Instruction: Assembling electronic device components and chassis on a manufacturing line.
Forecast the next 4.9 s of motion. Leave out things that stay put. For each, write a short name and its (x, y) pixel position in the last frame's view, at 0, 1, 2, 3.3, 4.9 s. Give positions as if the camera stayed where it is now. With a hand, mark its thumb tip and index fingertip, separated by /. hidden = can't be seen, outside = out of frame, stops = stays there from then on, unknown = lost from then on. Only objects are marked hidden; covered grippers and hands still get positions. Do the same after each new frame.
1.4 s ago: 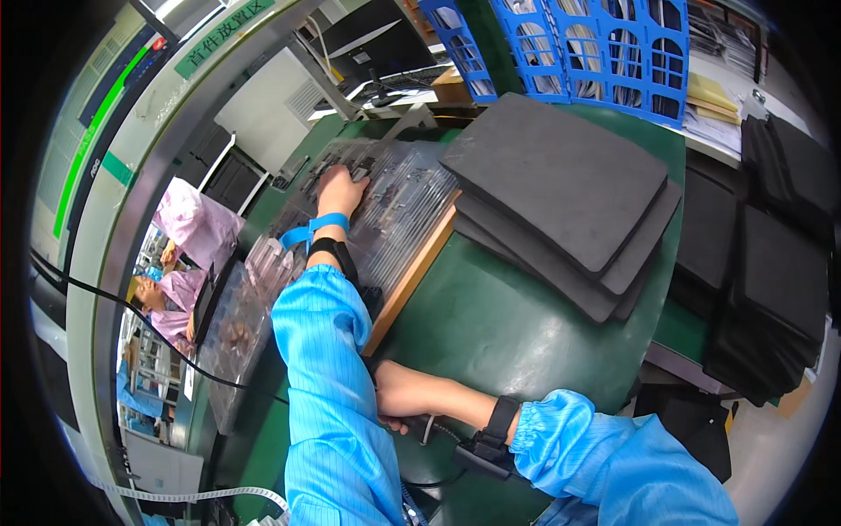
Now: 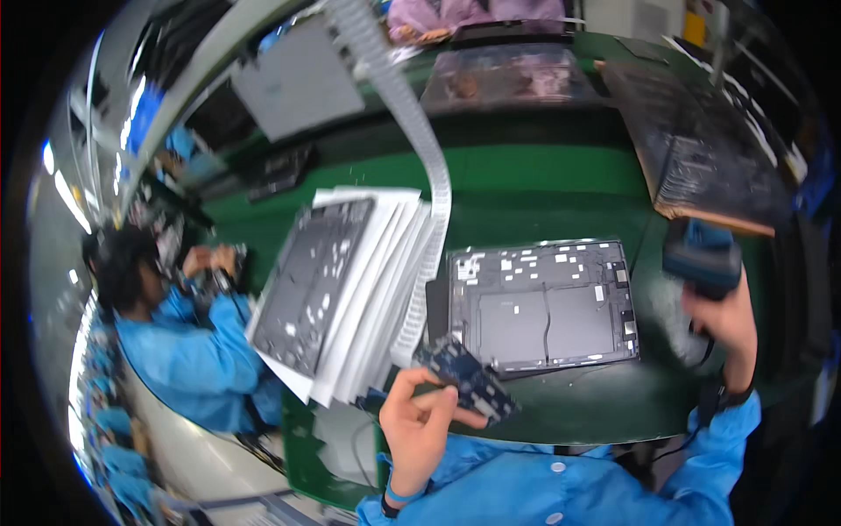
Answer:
black and blue barcode scanner: (700, 270) (728, 294) stops
dark circuit board: (467, 379) hidden (413, 230) (465, 220) (461, 229)
left hand: (450, 389)/(439, 380) (354, 432)/(361, 437) (408, 206)/(422, 209) (471, 238)/(473, 218) (476, 241)/(475, 227)
right hand: (683, 297)/(693, 267) (719, 321)/(724, 321) (474, 272)/(491, 273) (505, 278)/(498, 275) (513, 280)/(511, 277)

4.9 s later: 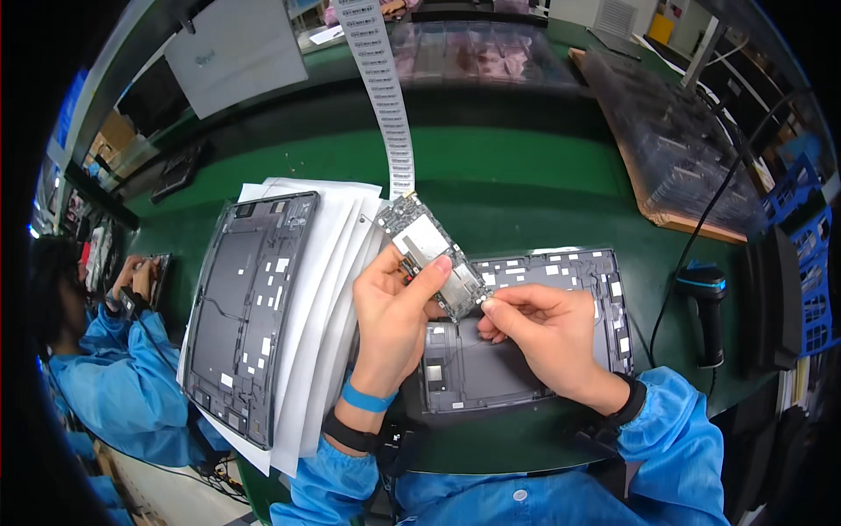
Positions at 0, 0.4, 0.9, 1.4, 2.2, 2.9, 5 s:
gray tablet chassis: (526, 329) (526, 329) (526, 329) (524, 323) (523, 124) (489, 121) (489, 121)
dark circuit board: (432, 256) (517, 270) (546, 269) (525, 264) (514, 97) (482, 96) (482, 96)
black foam pad: (418, 408) (418, 408) (418, 408) (414, 345) (516, 152) (488, 151) (488, 151)
black foam pad: (781, 296) (781, 296) (781, 296) (781, 296) (781, 296) (781, 296) (815, 286)
long strip of barcode labels: (389, 112) (389, 112) (389, 112) (389, 112) (389, 112) (407, 173) (428, 190)
left hand: (440, 259)/(436, 239) (484, 255)/(495, 224) (467, 274)/(459, 243) (465, 420)/(407, 374) (399, 423)/(394, 407) (412, 383)/(408, 363) (273, 470)/(252, 433)
right hand: (488, 306)/(483, 300) (543, 257)/(529, 235) (562, 253)/(558, 251) (604, 336)/(625, 289) (582, 143)/(584, 128) (434, 374)/(427, 360) (786, 318)/(824, 302)

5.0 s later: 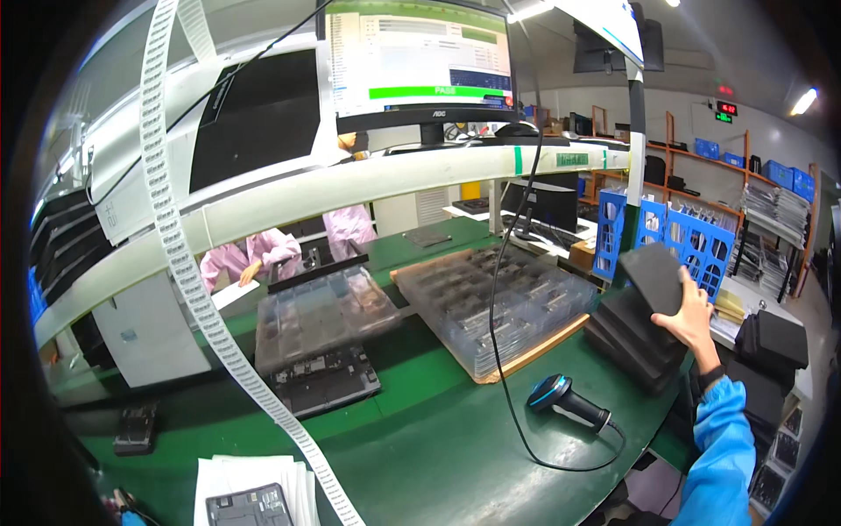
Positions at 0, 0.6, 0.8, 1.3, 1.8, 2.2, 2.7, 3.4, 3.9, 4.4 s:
black and blue barcode scanner: (562, 398) (562, 398) (562, 398) (562, 398) (562, 398) (569, 385) (572, 480) (533, 482) (577, 343) (562, 355)
gray tablet chassis: (250, 509) outside outside outside outside outside outside (426, 500) (380, 499) (450, 513)
black foam pad: (654, 279) (465, 524) (476, 524) (509, 524) stops
small barcode sticker: hidden hidden (537, 435) (495, 523) (492, 522) (497, 518) (489, 515) (476, 513) outside hidden
right hand: (652, 323)/(678, 268) outside/(482, 485) (544, 438)/(537, 416) (499, 517)/(481, 501) (498, 522)/(485, 503) (574, 383)/(582, 369) (599, 495)/(582, 479) (553, 499)/(554, 490) (570, 352)/(559, 352) (548, 351)/(545, 354)

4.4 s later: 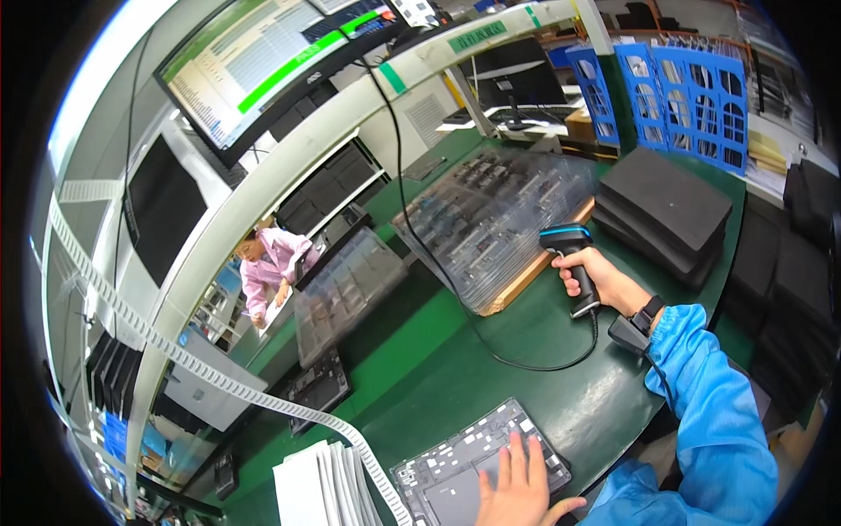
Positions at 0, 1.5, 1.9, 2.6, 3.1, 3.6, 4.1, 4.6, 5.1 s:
black and blue barcode scanner: (573, 260) (559, 264) (581, 251) (580, 275) (578, 300) outside outside (619, 310) (556, 352)
dark circuit board: hidden hidden hidden hidden outside (436, 499) (414, 484) outside outside
left hand: (569, 495)/(529, 441) (482, 174)/(475, 173) (600, 341)/(587, 316) unknown
right hand: (555, 260)/(554, 264) (538, 271)/(542, 274) (568, 256)/(574, 263) unknown

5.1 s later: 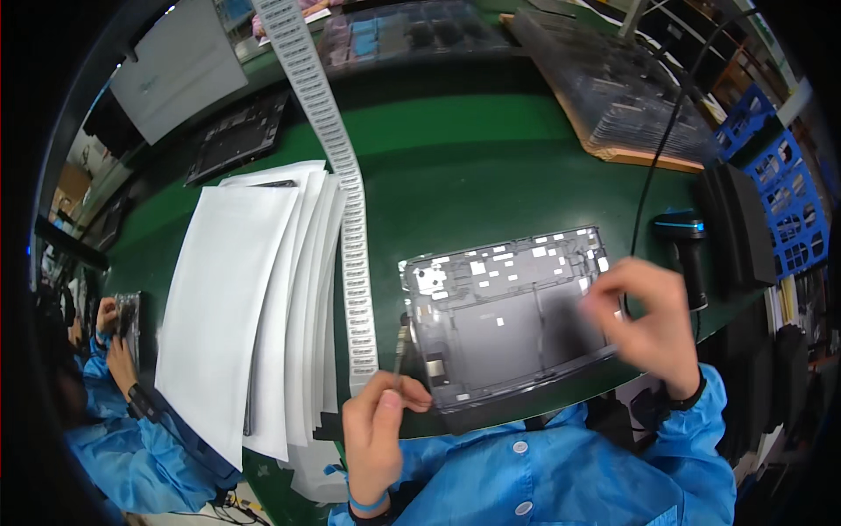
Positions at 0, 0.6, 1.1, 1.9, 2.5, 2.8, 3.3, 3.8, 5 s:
dark circuit board: (403, 352) (375, 350) (408, 312) (394, 335) (390, 334) (396, 339) (413, 341) (409, 345) (540, 322)
left hand: (390, 386)/(418, 393) (370, 377)/(382, 364) (421, 345)/(418, 328) (418, 355)/(401, 333) (411, 356)/(391, 330) (419, 363)/(395, 336) (445, 367)/(407, 335) (445, 362)/(408, 337) (496, 343)/(502, 308)
right hand: (592, 306)/(596, 291) (456, 363)/(440, 346) (482, 324)/(473, 318) (486, 332)/(477, 318) (486, 336)/(481, 324) (499, 341)/(500, 334) (505, 335)/(508, 330) (499, 332)/(503, 325) (606, 302)/(599, 287)

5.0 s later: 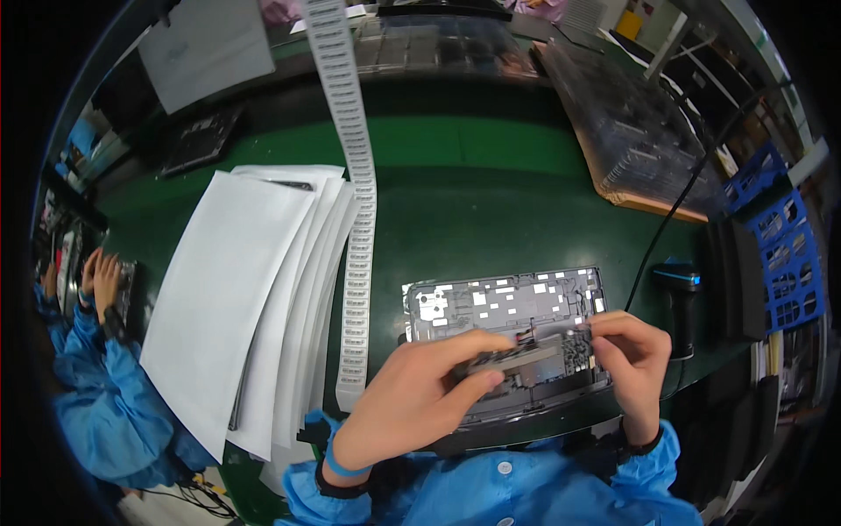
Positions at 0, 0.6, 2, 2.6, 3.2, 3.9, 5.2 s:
gray tablet chassis: (506, 345) (508, 327) (432, 114) stops
dark circuit board: (528, 358) (494, 268) (426, 89) stops
black foam pad: (513, 431) (496, 411) (427, 149) stops
long strip of barcode labels: (360, 171) (360, 171) (360, 171) (360, 171) (366, 209) (378, 199) (327, 49)
white protective sheet: (223, 300) (223, 300) (223, 300) (223, 300) (266, 458) (291, 477) hidden
left hand: (483, 373)/(493, 341) (449, 401)/(412, 368) (246, 393)/(218, 363) (233, 430)/(224, 399) (292, 479)/(296, 465) (408, 388)/(404, 376) (229, 422)/(219, 400)
right hand: (594, 345)/(588, 330) (583, 323)/(585, 294) outside (382, 396)/(405, 405) (410, 396)/(398, 394) (429, 393)/(431, 379) (725, 309)/(758, 279)

